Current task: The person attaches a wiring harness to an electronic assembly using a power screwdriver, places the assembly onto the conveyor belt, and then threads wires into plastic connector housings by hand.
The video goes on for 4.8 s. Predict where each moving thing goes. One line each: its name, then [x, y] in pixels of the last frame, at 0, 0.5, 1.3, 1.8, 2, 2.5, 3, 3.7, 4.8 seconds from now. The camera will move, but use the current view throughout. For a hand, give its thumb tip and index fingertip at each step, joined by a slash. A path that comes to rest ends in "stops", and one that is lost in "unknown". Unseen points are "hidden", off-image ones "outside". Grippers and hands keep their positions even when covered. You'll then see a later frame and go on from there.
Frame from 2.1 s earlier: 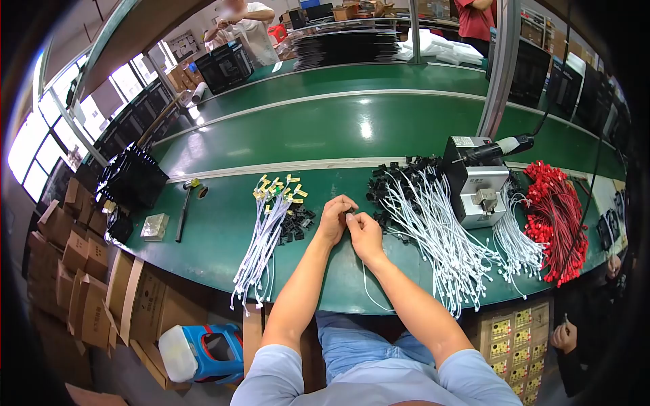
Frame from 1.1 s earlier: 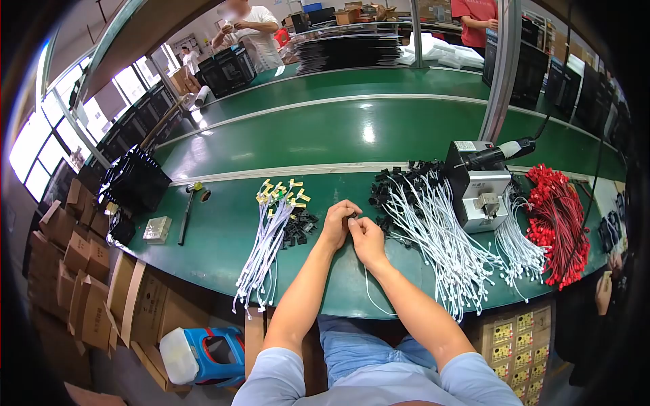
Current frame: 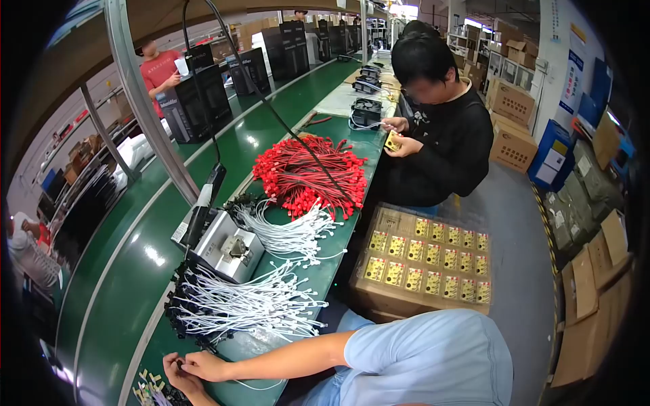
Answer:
left hand: [172, 362]/[172, 355] [174, 362]/[177, 357] [176, 363]/[176, 357] [176, 364]/[176, 355] [177, 363]/[176, 356] [173, 361]/[175, 357] [172, 359]/[176, 355] [176, 351]/[181, 356] [181, 374]/[169, 370]
right hand: [183, 366]/[189, 367] [184, 365]/[192, 367] [185, 365]/[195, 369] [185, 363]/[195, 367] [184, 362]/[195, 366] [183, 362]/[193, 367] [182, 363]/[191, 368] [181, 360]/[190, 366] [182, 359]/[183, 351]

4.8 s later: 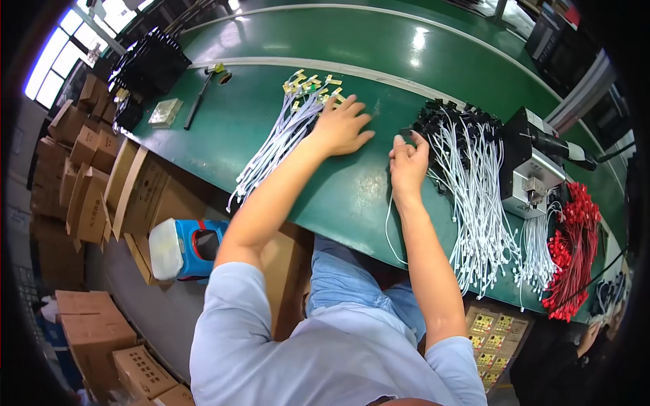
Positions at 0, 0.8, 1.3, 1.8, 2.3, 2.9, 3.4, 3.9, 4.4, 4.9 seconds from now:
left hand: [370, 132]/[366, 116] [407, 126]/[412, 127] [402, 127]/[406, 122] [403, 125]/[406, 122] [403, 120]/[406, 122] [399, 128]/[405, 123] stops

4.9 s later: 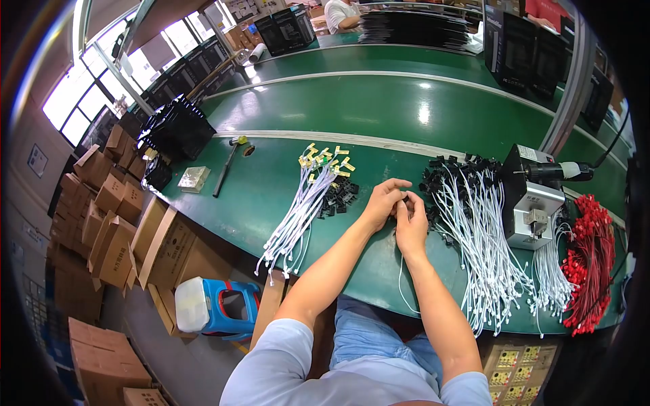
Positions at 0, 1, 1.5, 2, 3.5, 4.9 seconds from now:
white cable: [399, 276] [399, 277] [398, 277] hidden [394, 247] [415, 210]
left hand: [403, 193]/[410, 185] [496, 277]/[531, 263] [505, 331]/[542, 302] [573, 316]/[609, 280] [370, 170]/[380, 172] [388, 176]/[387, 178]
right hand: [401, 204]/[405, 194] [401, 201]/[402, 196] [398, 202]/[406, 193] [394, 200]/[402, 192] [398, 165]/[390, 171] [399, 138]/[393, 141]

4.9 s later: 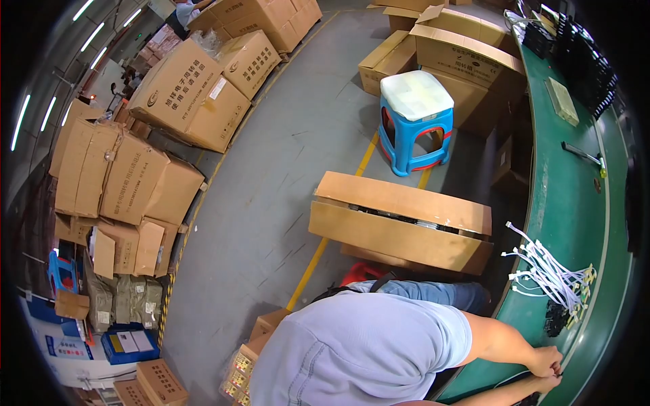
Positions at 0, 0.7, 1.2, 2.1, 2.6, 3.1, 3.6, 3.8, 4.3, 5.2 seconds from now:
white cable: [513, 377] [512, 377] [512, 376] [511, 366] [512, 365] [514, 361] [512, 365] [512, 363] [512, 363] hidden
right hand: [566, 365]/[567, 356] [563, 363]/[563, 355] [562, 366]/[562, 358] [562, 370]/[561, 361] [563, 368]/[562, 360] [563, 370]/[563, 360] [563, 367]/[561, 361] [563, 365]/[560, 361] [561, 363]/[561, 357] [557, 364]/[555, 366]

